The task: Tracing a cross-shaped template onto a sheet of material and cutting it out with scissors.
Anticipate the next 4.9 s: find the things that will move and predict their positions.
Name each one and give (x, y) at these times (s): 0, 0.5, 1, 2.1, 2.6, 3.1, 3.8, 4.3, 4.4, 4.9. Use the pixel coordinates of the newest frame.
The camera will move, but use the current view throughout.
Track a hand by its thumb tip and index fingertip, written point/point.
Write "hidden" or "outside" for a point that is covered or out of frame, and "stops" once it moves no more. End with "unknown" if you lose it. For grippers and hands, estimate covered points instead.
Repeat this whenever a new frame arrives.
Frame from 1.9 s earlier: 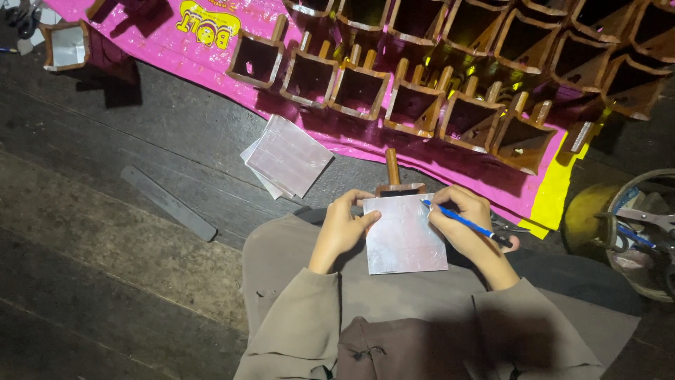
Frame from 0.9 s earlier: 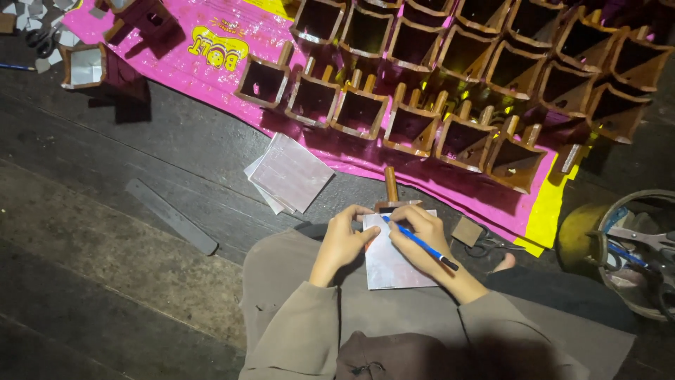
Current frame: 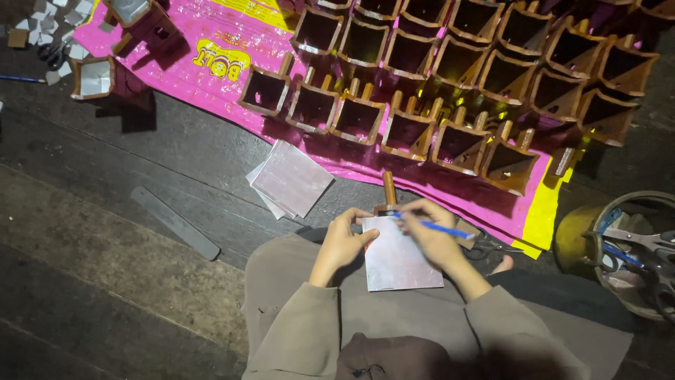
square silver metal sheet: (402, 253) (406, 214) (449, 198) (413, 240) (410, 243) (408, 245) (408, 243) (406, 240) (407, 240) (400, 240)
blue pen: (438, 227) (496, 244) (559, 238) (509, 231) (503, 232) (557, 256) (484, 257) (488, 258) (506, 260) (448, 264)
wooden box with peg: (394, 210) (394, 210) (397, 229) (405, 197) stops
left hand: (374, 234)/(369, 220) (372, 211)/(359, 199) (388, 222)/(377, 218) (388, 221)/(379, 203) (385, 226)/(380, 207) (388, 223)/(382, 206) (388, 221)/(382, 205) (385, 219)/(379, 203) stops
right hand: (404, 214)/(402, 210) (449, 242)/(451, 212) (501, 196)/(505, 197) (444, 209)/(442, 206) (439, 214)/(439, 209) (486, 203)/(475, 196) (438, 219)/(436, 216) (436, 217)/(435, 215) (443, 213)/(443, 212) (400, 214)/(399, 210)

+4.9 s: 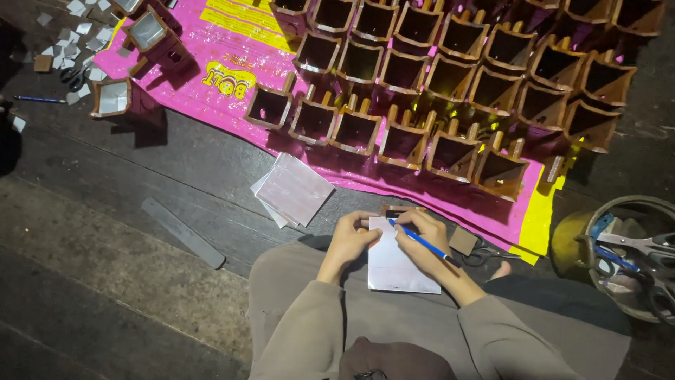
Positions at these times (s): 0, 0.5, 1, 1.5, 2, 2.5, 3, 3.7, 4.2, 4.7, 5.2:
square silver metal sheet: (400, 256) (400, 256) (400, 256) (402, 257) (397, 260) (394, 241) (363, 211) (352, 206) (345, 199) (361, 194) (369, 203)
blue pen: (423, 242) (428, 243) (451, 246) (447, 252) (445, 320) (445, 320) (445, 320) (445, 320) hidden hidden hidden
black-handled scissors: (485, 253) (485, 253) (485, 253) hidden hidden hidden (501, 237) (484, 247) (486, 247) (411, 260) (410, 262)
left hand: (381, 235)/(377, 219) (382, 235)/(376, 220) (379, 231)/(377, 218) (377, 233)/(375, 218) (370, 238)/(366, 230) (367, 239)/(357, 228) (344, 228)/(335, 237) (353, 226)/(343, 226) (349, 218)/(338, 213) (368, 226)/(366, 216) (379, 237)/(380, 232)
right hand: (398, 228)/(396, 225) (397, 231)/(398, 230) (405, 226)/(405, 223) (473, 235)/(463, 209) (486, 248)/(498, 241) (486, 255)/(516, 234) (506, 233)/(526, 225) (471, 259)/(494, 247) (473, 255)/(492, 233) (415, 283)/(412, 251) (416, 288)/(408, 260)

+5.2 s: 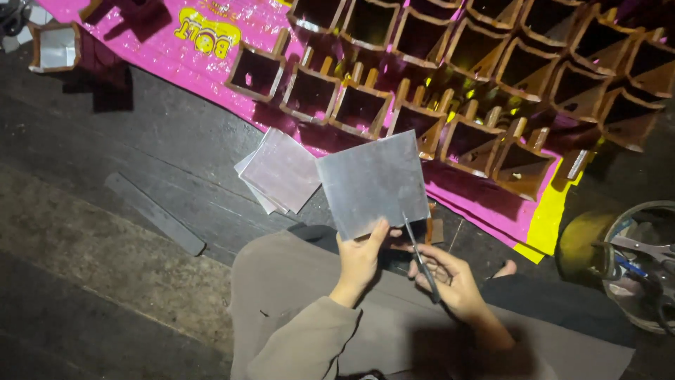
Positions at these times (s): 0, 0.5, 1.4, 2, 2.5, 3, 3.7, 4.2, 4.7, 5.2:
square silver metal sheet: (373, 186) (378, 187) (382, 190) (398, 197) (401, 199) (374, 182) (395, 182) (402, 183) stops
left hand: (383, 227)/(384, 220) (388, 225)/(389, 223) (392, 227)/(396, 229) (402, 232)/(404, 236) (403, 234)/(408, 240) (367, 208)/(357, 213) (381, 218)/(377, 214) (385, 221)/(385, 215) stops

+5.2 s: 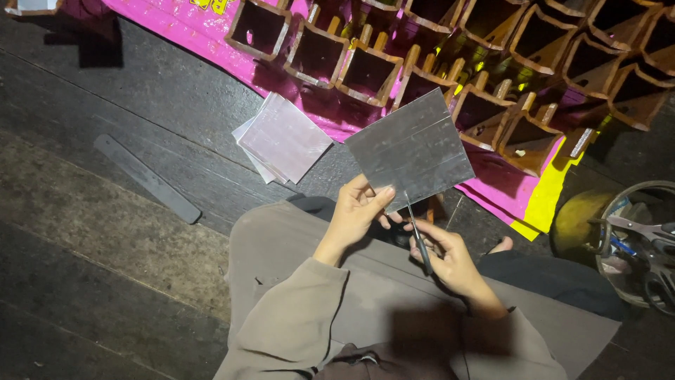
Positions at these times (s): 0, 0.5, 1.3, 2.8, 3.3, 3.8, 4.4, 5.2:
square silver metal sheet: (410, 151) (415, 155) (419, 155) (423, 166) (426, 169) (361, 133) (448, 171) (396, 123)
black-handled scissors: (418, 235) (421, 231) (422, 225) (419, 224) (426, 226) (415, 239) (461, 221) (499, 193)
small silver metal offcut: hidden hidden hidden hidden hidden hidden (456, 201) (479, 179)
left hand: (390, 189)/(390, 183) (396, 192)/(393, 184) (401, 192)/(399, 186) (401, 195)/(400, 201) (407, 195)/(408, 195) (381, 164)/(402, 175) (449, 209)/(431, 231) (391, 166)/(396, 184)
right hand: (411, 250)/(406, 224) (415, 246)/(411, 219) (416, 243)/(416, 213) (410, 240)/(411, 213) (415, 237)/(415, 220) (393, 253)/(414, 216) (463, 206)/(464, 211) (475, 199)/(514, 172)

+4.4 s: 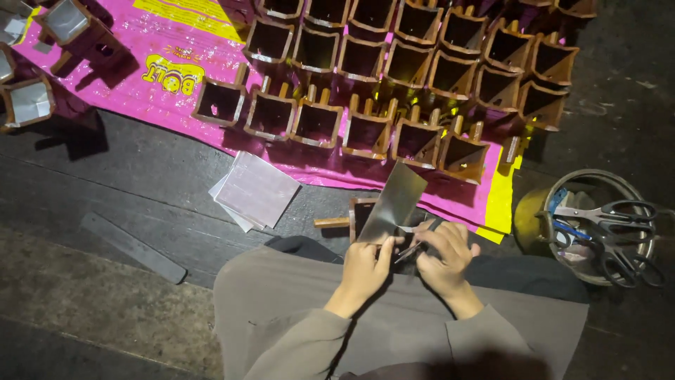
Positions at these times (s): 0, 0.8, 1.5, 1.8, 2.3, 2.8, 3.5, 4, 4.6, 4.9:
square silver metal sheet: (392, 205) (344, 174) (353, 180) (338, 181) (327, 185) (322, 178) (334, 178) (337, 182) stops
black-handled scissors: (415, 246) (444, 216) (413, 238) (389, 244) (427, 258) (650, 156) (388, 239) stops
small silver metal offcut: (409, 229) (425, 207) (437, 189) stops
left hand: (399, 236)/(392, 260) (347, 209)/(355, 224) (340, 210)/(345, 225) (342, 211)/(336, 204) (335, 198)/(330, 207) (323, 202)/(327, 199) (339, 196)/(348, 201) (346, 200)/(351, 203) (352, 202)/(357, 205) (356, 200)/(360, 203)
right hand: (414, 233)/(413, 236) (426, 225)/(452, 196) (401, 248)/(407, 226) (379, 258)/(387, 232) (426, 275)/(413, 239) (644, 176)/(670, 131) (391, 251)/(387, 229) (399, 256)/(383, 233) (392, 256)/(385, 232) (390, 255)/(387, 232)

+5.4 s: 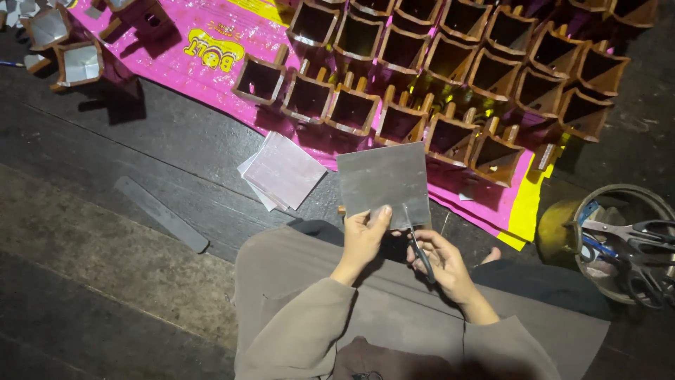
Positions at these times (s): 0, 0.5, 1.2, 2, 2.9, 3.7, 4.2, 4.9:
square silver metal sheet: (384, 187) (387, 190) (403, 198) (380, 168) (402, 176) (408, 178) (416, 182) (432, 193)
left hand: (392, 209)/(395, 214) (393, 212)/(395, 215) (410, 221)/(411, 224) (358, 201)/(365, 198) (385, 208)/(382, 200) (392, 209)/(384, 209) (395, 216)/(390, 212) (399, 232)/(397, 228)
right hand: (416, 260)/(412, 234) (410, 261)/(410, 236) (418, 257)/(417, 236) (413, 268)/(402, 244) (403, 267)/(399, 240) (406, 263)/(402, 238) (408, 259)/(407, 234) (419, 255)/(420, 233)

